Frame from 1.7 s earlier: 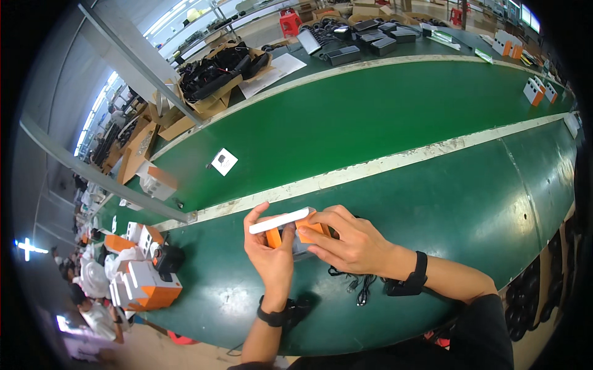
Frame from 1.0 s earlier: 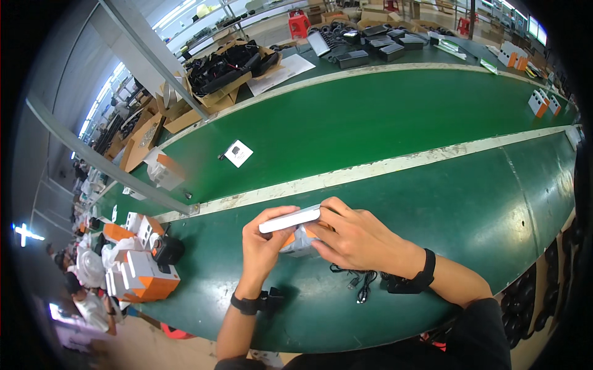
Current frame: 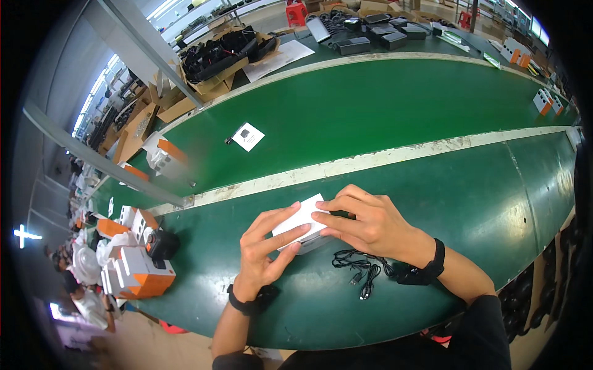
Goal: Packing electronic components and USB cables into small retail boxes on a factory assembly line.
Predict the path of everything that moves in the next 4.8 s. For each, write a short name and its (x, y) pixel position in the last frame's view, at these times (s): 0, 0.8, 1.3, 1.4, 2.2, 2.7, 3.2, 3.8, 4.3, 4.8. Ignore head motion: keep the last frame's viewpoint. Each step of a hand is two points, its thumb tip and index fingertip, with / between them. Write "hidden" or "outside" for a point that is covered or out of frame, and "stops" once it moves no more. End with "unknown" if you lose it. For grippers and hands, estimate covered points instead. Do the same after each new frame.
white and orange retail box: (301, 225) (304, 219) (385, 118) (409, 92) (420, 88) stops
white and orange retail box: (169, 157) (169, 157) (169, 157) (156, 158) (252, 201) (269, 232) (253, 232) (273, 225) (279, 217) (272, 216)
bundled black USB cable: hidden hidden (364, 222) (364, 222) (364, 222) (370, 205) (288, 212) (305, 205) (303, 204) (277, 207)
left hand: (299, 244)/(309, 226) (302, 253)/(318, 230) (229, 170)/(187, 157) (213, 155)/(171, 154) (299, 223)/(227, 177) (301, 211)/(275, 170) (273, 208)/(267, 171) (291, 212)/(296, 204) (282, 216)/(291, 203) (256, 203)/(251, 173)
right hand: (331, 231)/(321, 214) (329, 243)/(315, 218) (391, 128)/(396, 99) (408, 113)/(421, 85) (375, 206)/(354, 197) (389, 209)/(387, 200) (312, 215)/(312, 206) (313, 216)/(316, 201) (317, 215)/(323, 194) (315, 233)/(318, 216)

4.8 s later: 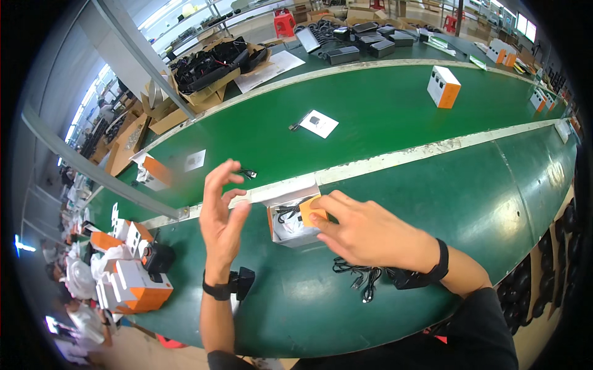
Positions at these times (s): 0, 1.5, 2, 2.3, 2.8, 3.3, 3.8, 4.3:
white and orange retail box: (295, 216) (284, 214) (296, 196) (423, 108) (487, 95) stops
white printed leaflet: (319, 124) (319, 124) (319, 124) (319, 124) (366, 105) (370, 109) (244, 182) (232, 344)
white printed leaflet: (195, 160) (195, 160) (195, 160) (220, 150) (231, 160) (226, 170) (212, 245) (206, 358)
left hand: (266, 208)/(260, 177) (279, 239)/(297, 220) (243, 177)/(251, 152) (225, 163)/(222, 138) (234, 174)/(231, 153) (238, 175)/(230, 158) (214, 229)/(221, 217) (208, 352)/(204, 348)
right hand: (327, 237)/(328, 219) (320, 231)/(308, 211) (323, 210)/(308, 174) (421, 118)/(434, 97) (360, 127)/(370, 111) (362, 125)/(373, 112) (284, 188)/(278, 189) (276, 277)/(299, 259)

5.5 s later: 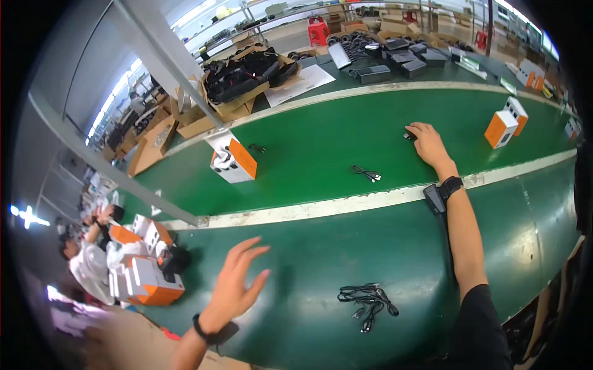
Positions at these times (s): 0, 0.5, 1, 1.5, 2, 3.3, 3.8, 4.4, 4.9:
white and orange retail box: (233, 158) (233, 158) (233, 158) (251, 169) (259, 241) (258, 240) (268, 246) (268, 244) (321, 173)
bundled black USB cable: (410, 136) (406, 166) (400, 204) (388, 250) (346, 232) hidden hidden hidden hidden
bundled black USB cable: (366, 174) (355, 168) (362, 218) (341, 241) stops
left hand: (255, 275)/(254, 252) (266, 155)/(268, 150) (274, 197)/(234, 162) (263, 185)/(242, 168) (286, 242)/(268, 218) (259, 231)/(268, 218) (268, 240)/(261, 225) (271, 256)/(277, 242) (246, 225)/(243, 205)
right hand: (419, 143)/(410, 128) (372, 176)/(377, 169) (378, 225)/(381, 211) (384, 262)/(373, 236) (326, 252)/(314, 233) (278, 246)/(274, 238) (295, 257)/(283, 252) (295, 249)/(286, 237) (337, 183)/(340, 158)

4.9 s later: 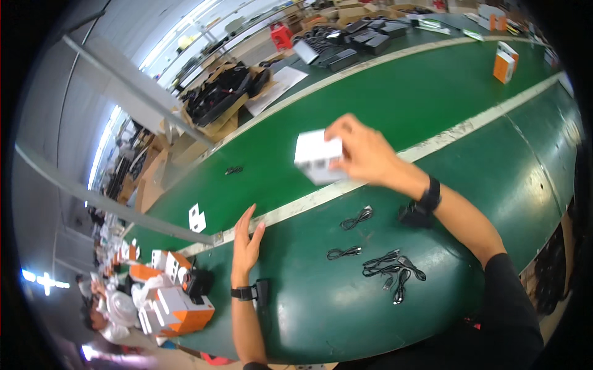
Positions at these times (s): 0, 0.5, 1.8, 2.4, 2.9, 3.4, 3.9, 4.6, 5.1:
white and orange retail box: (320, 156) (439, 81) (458, 82) stops
white printed leaflets: (196, 218) (196, 218) (209, 210) (222, 207) (237, 196) outside hidden hidden hidden
left hand: (263, 227)/(256, 209) (267, 176)/(244, 160) (234, 203)/(223, 203) (230, 209)/(215, 212) (251, 201)/(251, 199) outside (290, 369)/(305, 369) (244, 271)/(275, 260) (291, 207)/(309, 198)
right hand: (338, 164)/(334, 140) (435, 72)/(443, 58) (442, 41)/(435, 28) (425, 47)/(420, 26) (461, 41)/(451, 25) unknown

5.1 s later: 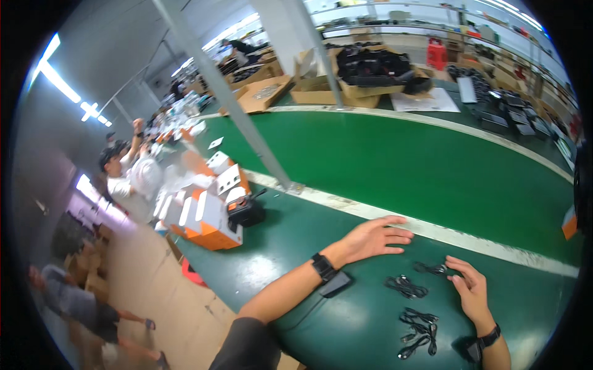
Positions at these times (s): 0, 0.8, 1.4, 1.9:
bundled black USB cable: (431, 269) (435, 275) stops
left hand: (390, 215)/(407, 219) (407, 216)/(417, 225) (407, 225)/(419, 229) (405, 225)/(417, 230)
right hand: (456, 277)/(452, 264) (451, 285)/(448, 278) (446, 296)/(443, 284) (441, 301)/(442, 291)

